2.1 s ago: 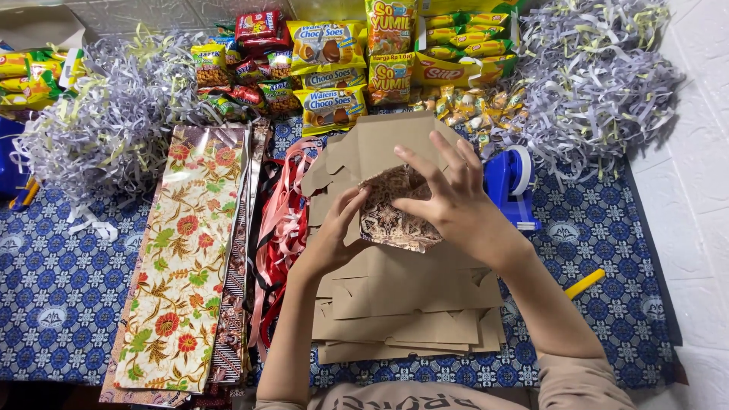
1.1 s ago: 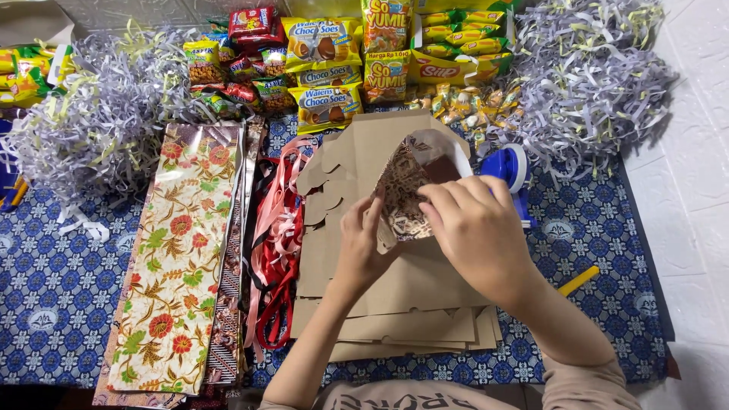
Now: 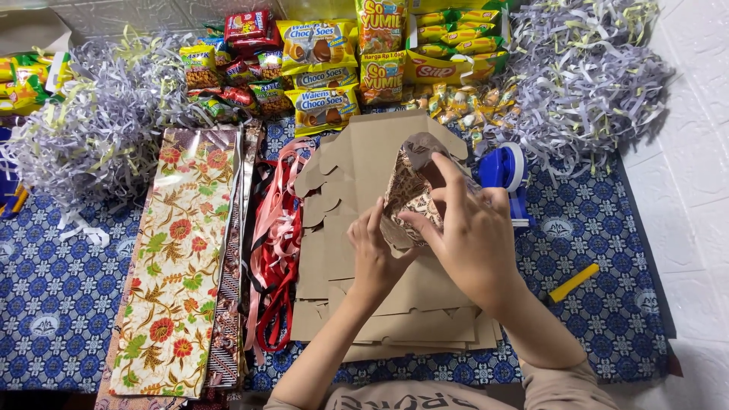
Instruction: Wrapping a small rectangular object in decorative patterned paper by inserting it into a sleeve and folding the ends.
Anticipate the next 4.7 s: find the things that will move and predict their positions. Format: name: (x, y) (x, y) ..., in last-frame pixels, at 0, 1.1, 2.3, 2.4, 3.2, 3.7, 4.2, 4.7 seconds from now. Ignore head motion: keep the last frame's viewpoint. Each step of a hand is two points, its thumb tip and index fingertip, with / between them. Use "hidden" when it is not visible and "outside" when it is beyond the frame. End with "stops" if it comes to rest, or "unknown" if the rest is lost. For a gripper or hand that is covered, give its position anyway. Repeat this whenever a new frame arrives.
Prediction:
brown patterned paper sleeve with dark red box: (419, 191) (425, 198) (413, 214) (413, 214) (412, 185) (419, 180) (412, 185) (408, 187)
left hand: (416, 249)/(379, 200) (396, 251)/(372, 193) (379, 248)/(367, 193) (378, 248)/(366, 193) (378, 235)/(365, 178) (378, 233)/(365, 177) (371, 229)/(360, 176) (373, 229)/(358, 175)
right hand: (400, 213)/(437, 154) (475, 177)/(480, 146) (428, 173)/(421, 157) (433, 167)/(422, 158) (378, 231)/(383, 225) (360, 219)/(361, 202) (461, 204)/(442, 218) (461, 193)/(454, 204)

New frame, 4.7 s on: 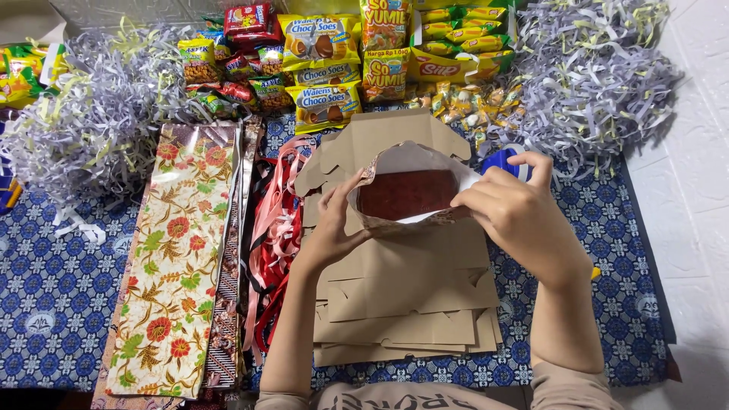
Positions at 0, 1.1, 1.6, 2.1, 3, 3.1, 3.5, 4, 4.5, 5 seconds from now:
brown patterned paper sleeve with dark red box: (412, 189) (423, 185) (421, 193) (417, 201) (412, 206) (412, 210) (417, 214) (413, 218) (408, 220) (406, 218)
left hand: (375, 231)/(361, 175) (390, 229)/(365, 182) (387, 231)/(361, 182) (385, 229)/(364, 188) (382, 247)/(373, 178) (383, 247)/(371, 183) (390, 251)/(371, 201) (388, 252)/(370, 201) (387, 249)/(369, 198) (409, 286)/(371, 225)
right hand: (467, 197)/(460, 208) (462, 220)/(468, 193) (445, 238)/(461, 194) (431, 243)/(460, 199) (427, 254)/(465, 169) (437, 256)/(459, 175) (447, 252)/(475, 191) (451, 243)/(451, 188) (437, 229)/(427, 219) (437, 231)/(425, 219)

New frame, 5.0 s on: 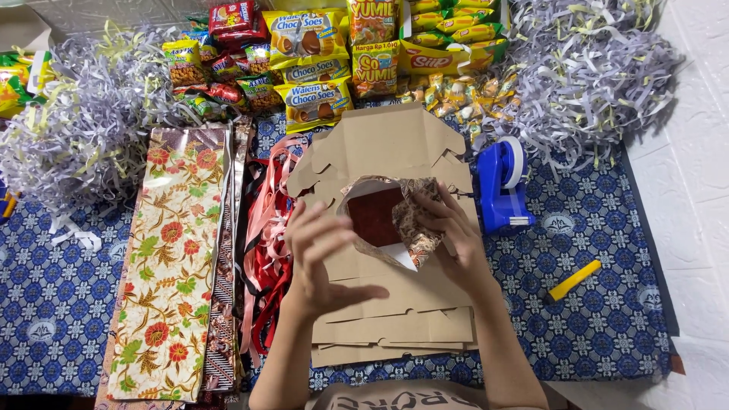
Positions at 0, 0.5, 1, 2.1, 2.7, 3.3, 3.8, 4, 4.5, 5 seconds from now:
brown patterned paper sleeve with dark red box: (394, 220) (383, 200) (382, 199) (384, 202) (393, 204) (396, 206) (399, 206) (399, 204) (383, 214) (396, 223)
left hand: (395, 292)/(353, 232) (402, 242)/(410, 247) (400, 235)/(399, 248) (370, 265)/(337, 211) (385, 250)/(341, 224) (401, 259)/(379, 232) (390, 250)/(372, 227) (390, 263)/(372, 227) (400, 258)/(380, 231) (403, 260)/(385, 234)
right hand: (426, 233)/(413, 221) (421, 237)/(408, 233) (411, 239)/(408, 235) (422, 236)/(412, 231) (448, 236)/(437, 186) (391, 211)/(399, 196) (395, 271)/(372, 251) (377, 263)/(369, 243) (383, 201)/(382, 168) (385, 206)/(366, 172)

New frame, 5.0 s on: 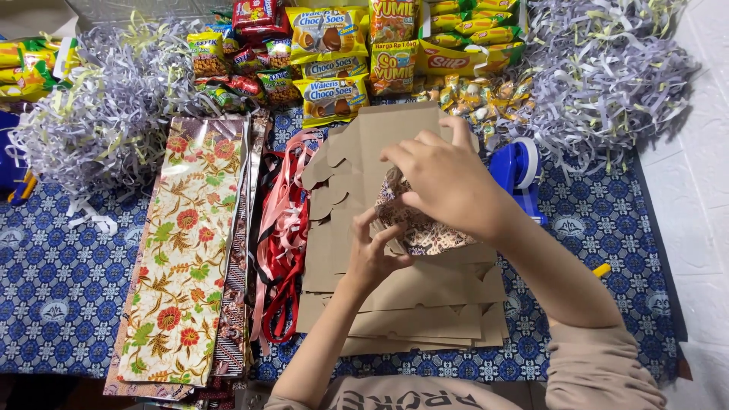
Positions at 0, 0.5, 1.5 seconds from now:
right hand: (406, 195)/(389, 161) (411, 167)/(398, 164) (421, 199)/(424, 194)

